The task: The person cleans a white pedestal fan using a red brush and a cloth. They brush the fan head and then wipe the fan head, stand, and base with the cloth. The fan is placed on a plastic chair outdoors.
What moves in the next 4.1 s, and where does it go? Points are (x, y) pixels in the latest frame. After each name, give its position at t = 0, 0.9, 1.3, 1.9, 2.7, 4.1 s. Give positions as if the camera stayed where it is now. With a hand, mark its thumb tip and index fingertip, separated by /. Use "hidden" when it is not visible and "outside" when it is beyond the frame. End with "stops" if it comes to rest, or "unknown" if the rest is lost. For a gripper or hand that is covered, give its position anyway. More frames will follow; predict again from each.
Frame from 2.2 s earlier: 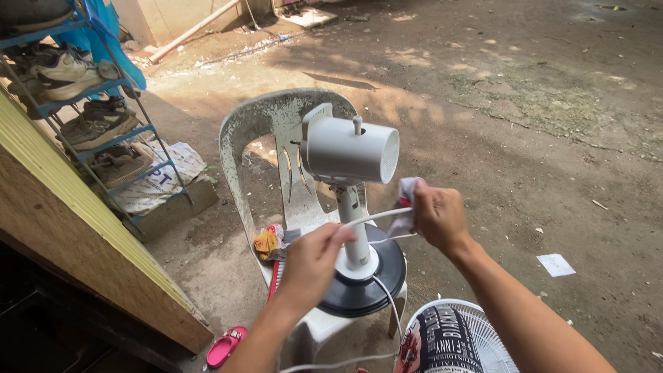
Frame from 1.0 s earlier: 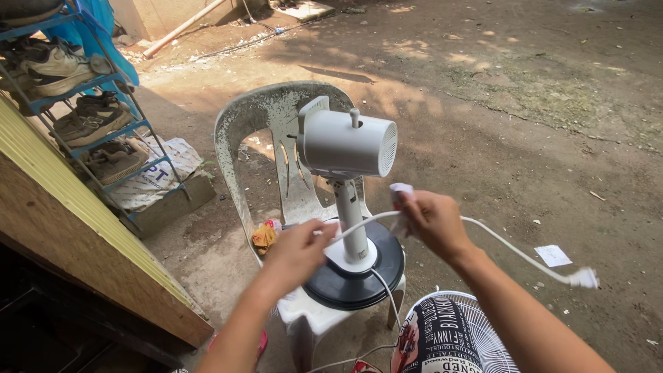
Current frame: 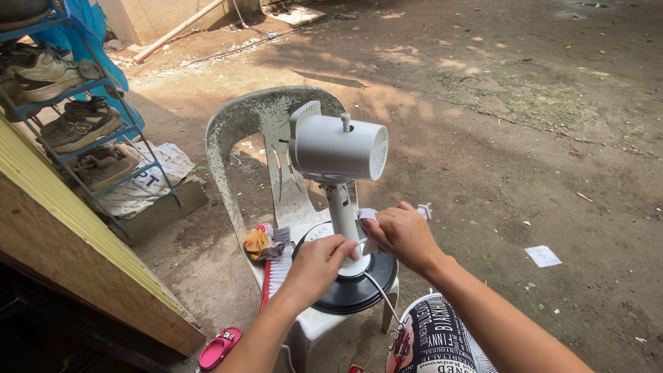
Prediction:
white power cord with plug: (362, 241) (369, 223) (358, 224) (350, 248) (264, 264) (271, 275)
white cloth with red print: (369, 226) (407, 185) (390, 214) (363, 232) (330, 247) (289, 257)
yellow and grey patterned rag: (262, 243) (262, 243) (262, 243) (262, 243) (262, 243) (284, 293)
left hand: (352, 240)/(353, 253) (350, 239)/(362, 233) (355, 246)/(356, 257) (358, 258)/(360, 255) (262, 272)/(275, 275) (273, 285)/(271, 275)
right hand: (365, 221)/(380, 235) (419, 188)/(389, 172) (428, 184)/(390, 174) (374, 211)/(351, 217) (333, 250)/(334, 238) (284, 282)/(281, 268)

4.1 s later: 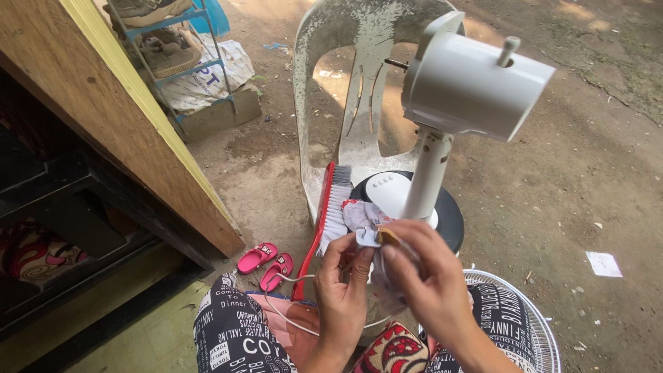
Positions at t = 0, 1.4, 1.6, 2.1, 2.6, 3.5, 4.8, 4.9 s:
white power cord with plug: (367, 238) (409, 234) (407, 223) (418, 245) (423, 250) (407, 258) (414, 286) (411, 285)
yellow and grey patterned rag: (391, 267) (447, 305) (452, 310) (462, 292) (450, 303) (446, 314) (482, 320) (481, 319)
left hand: (370, 251)/(365, 237) (406, 245)/(401, 227) (404, 241)/(407, 218) (406, 246)/(419, 245) (408, 245)/(422, 254) (383, 237)/(411, 265) (408, 248)/(420, 289) (409, 248)/(419, 289)
right hand: (389, 253)/(384, 234) (431, 255)/(424, 243) (436, 253)/(427, 241) (453, 234)/(441, 227) (438, 245)/(422, 236) (433, 248)/(415, 250) (445, 293)/(427, 285) (443, 293)/(428, 286)

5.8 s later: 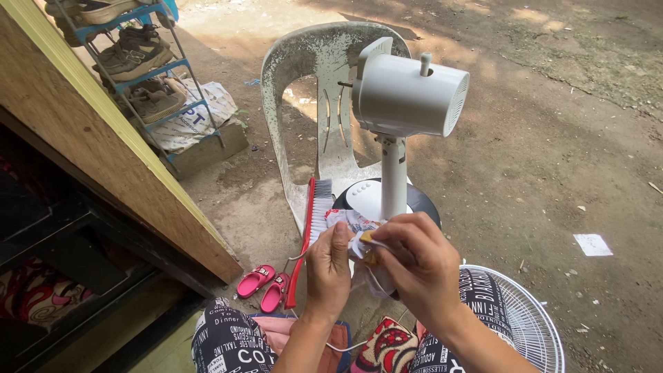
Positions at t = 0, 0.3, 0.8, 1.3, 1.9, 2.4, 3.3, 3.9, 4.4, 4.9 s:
white power cord with plug: (356, 246) (348, 246) (357, 241) (354, 244) (368, 247) (371, 244) (367, 254) (348, 240) (333, 246) (295, 248)
yellow and grey patterned rag: (373, 264) (367, 281) (371, 281) (370, 276) (382, 275) (399, 282) (402, 278) (403, 262) (373, 270) (335, 234)
left hand: (340, 227)/(354, 243) (333, 228)/(351, 243) (336, 227)/(356, 243) (336, 226)/(351, 241) (348, 235)/(360, 256) (364, 248)/(366, 252) (366, 259)/(369, 262) (331, 239)/(363, 233) (304, 232)/(341, 249) (272, 246)/(296, 234)
right hand: (382, 248)/(380, 232) (380, 263)/(360, 241) (374, 265)/(373, 245) (368, 265)/(360, 236) (380, 262)/(377, 246) (388, 247)/(383, 236) (393, 262)/(395, 258) (418, 240)/(413, 231) (374, 261)/(361, 250) (327, 198)/(320, 191)

